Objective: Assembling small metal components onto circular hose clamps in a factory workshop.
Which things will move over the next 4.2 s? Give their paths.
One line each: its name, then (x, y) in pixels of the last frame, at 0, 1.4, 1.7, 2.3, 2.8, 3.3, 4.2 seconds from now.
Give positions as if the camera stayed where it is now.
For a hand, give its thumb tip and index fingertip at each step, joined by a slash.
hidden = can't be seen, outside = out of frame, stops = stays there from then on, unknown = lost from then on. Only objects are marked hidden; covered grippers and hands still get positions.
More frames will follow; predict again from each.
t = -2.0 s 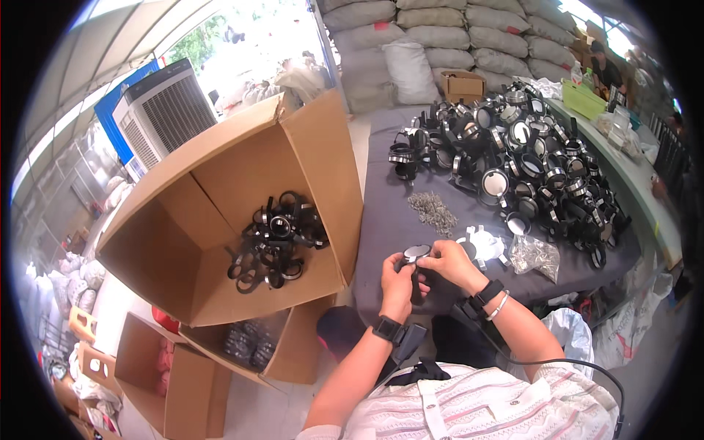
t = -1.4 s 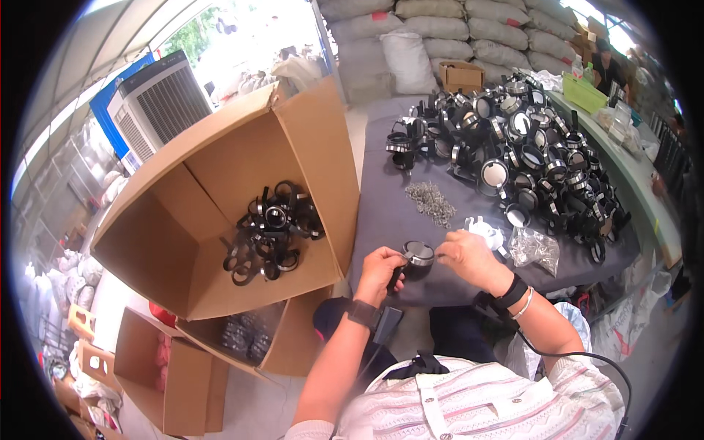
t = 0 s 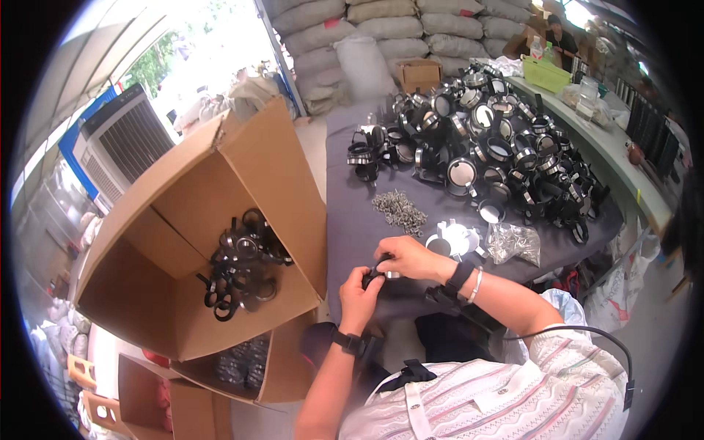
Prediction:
black ring clamp with steel band and handle: hidden (263, 290) (262, 285) (293, 283) (349, 325) (388, 264) (391, 263)
round shiny metal lid: (438, 247) (438, 247) (438, 247) (438, 247) (438, 247) (438, 247) (397, 248)
left hand: (379, 277)/(372, 273) (272, 297)/(272, 290) (270, 293)/(264, 294) (282, 281)/(280, 300) (333, 301)/(342, 314) (403, 281)/(393, 259) (399, 280)/(377, 252)
right hand: (380, 269)/(382, 260) (387, 291)/(388, 285) (384, 289)/(388, 286) (371, 281)/(365, 271) (401, 320)/(399, 325) (428, 260)/(425, 254) (410, 251)/(416, 245)

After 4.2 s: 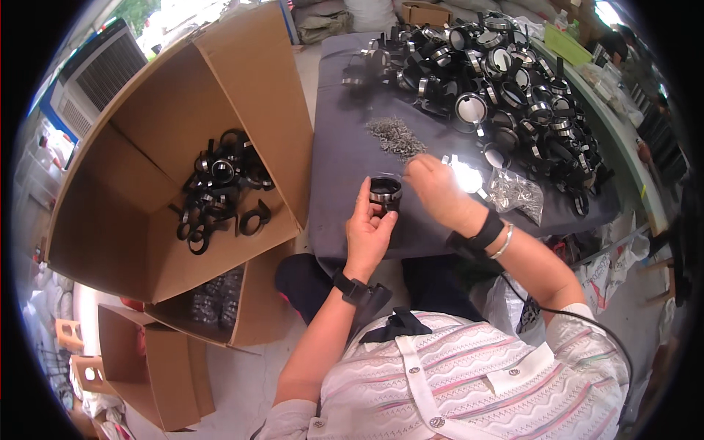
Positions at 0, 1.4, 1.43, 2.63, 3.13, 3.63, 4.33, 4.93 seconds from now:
round shiny metal lid: (394, 175) (381, 188) stops
left hand: (391, 214)/(369, 179) (382, 205)/(384, 195) (382, 205)/(384, 195) (382, 203)/(386, 193) (387, 199)/(392, 191) (390, 199)/(391, 187) (389, 199)/(392, 186) (380, 202)/(386, 193)
right hand: (409, 181)/(416, 175) (402, 145)/(407, 131) (400, 144)/(406, 130) (412, 159)/(412, 157) (423, 204)/(424, 199) (433, 208)/(434, 210) (431, 206)/(431, 201) (402, 207)/(403, 204)

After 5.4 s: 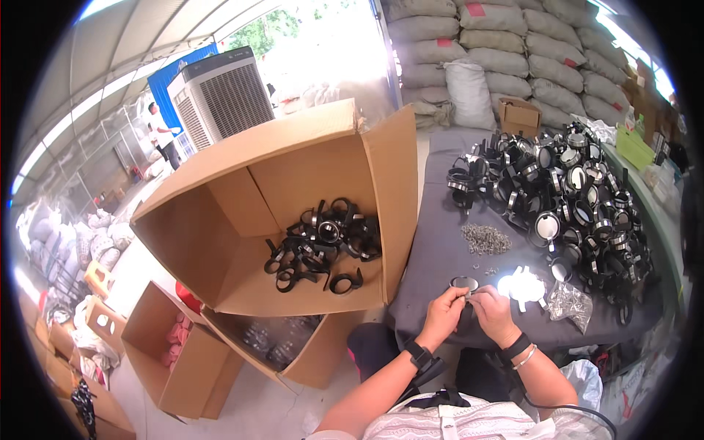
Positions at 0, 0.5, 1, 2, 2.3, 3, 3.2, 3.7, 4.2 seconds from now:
right hand: (474, 301)/(476, 298) (472, 301)/(475, 298) (469, 303)/(469, 299) (552, 299)/(552, 298) (553, 300)/(553, 298) (557, 287)/(559, 286) (533, 286)/(534, 285) (474, 302)/(473, 297) (470, 297)/(471, 294)

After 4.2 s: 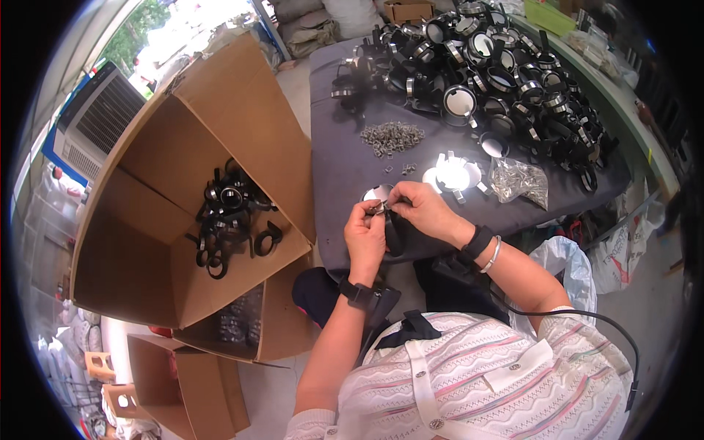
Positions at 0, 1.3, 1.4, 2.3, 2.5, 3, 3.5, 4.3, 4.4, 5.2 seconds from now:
right hand: (394, 207)/(394, 202) (393, 204)/(392, 196) (393, 205)/(394, 197) (393, 206)/(393, 201) (392, 207)/(394, 207) (392, 209)/(395, 208) (389, 206)/(395, 206) (393, 212)/(408, 196) (393, 213)/(408, 197) (387, 210)/(401, 199)

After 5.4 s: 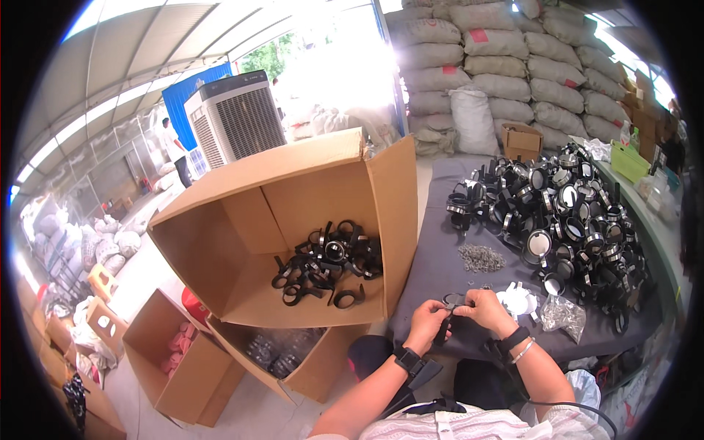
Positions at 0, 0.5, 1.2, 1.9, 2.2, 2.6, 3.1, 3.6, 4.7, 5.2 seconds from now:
round shiny metal lid: (453, 299) (455, 301) (465, 310) (462, 306) hidden hidden hidden (462, 306) stops
left hand: (448, 308)/(447, 308) (445, 307)/(445, 309) (448, 313)/(448, 313) (454, 322)/(451, 312) (453, 318)/(448, 309) (456, 316)/(448, 308) (460, 315)/(451, 308) (451, 324)/(450, 312) (452, 314)/(451, 314) (455, 321)/(449, 311)
right hand: (456, 313)/(469, 308) (469, 316)/(470, 313) (484, 321)/(485, 310) (461, 319)/(463, 310) (457, 313)/(459, 305) (460, 312)/(462, 305) (462, 308)/(463, 302) (464, 319)/(467, 311) (464, 320)/(468, 310) (460, 316)/(464, 308)

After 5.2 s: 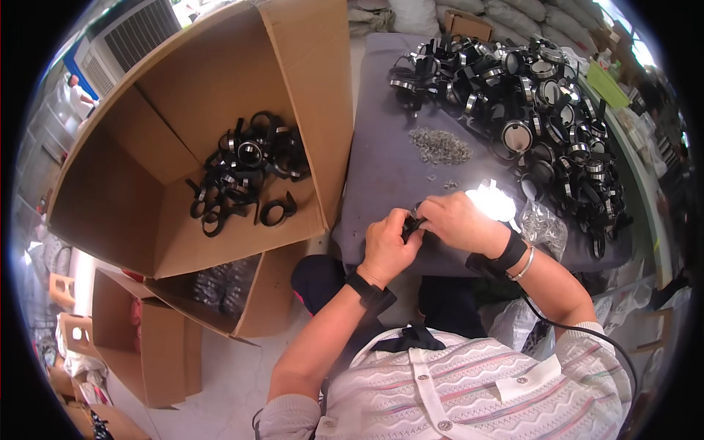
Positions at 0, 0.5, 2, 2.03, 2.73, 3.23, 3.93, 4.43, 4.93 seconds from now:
left hand: (418, 230)/(409, 218) (415, 233)/(411, 216) (415, 235)/(407, 205) (414, 235)/(408, 207) (412, 234)/(407, 220) (413, 233)/(404, 221) (405, 220)/(405, 218) stops
right hand: (426, 226)/(430, 217) (432, 230)/(435, 220) (442, 244)/(450, 235) (442, 245)/(450, 235) (429, 228)/(434, 216) (425, 227)/(429, 212) stops

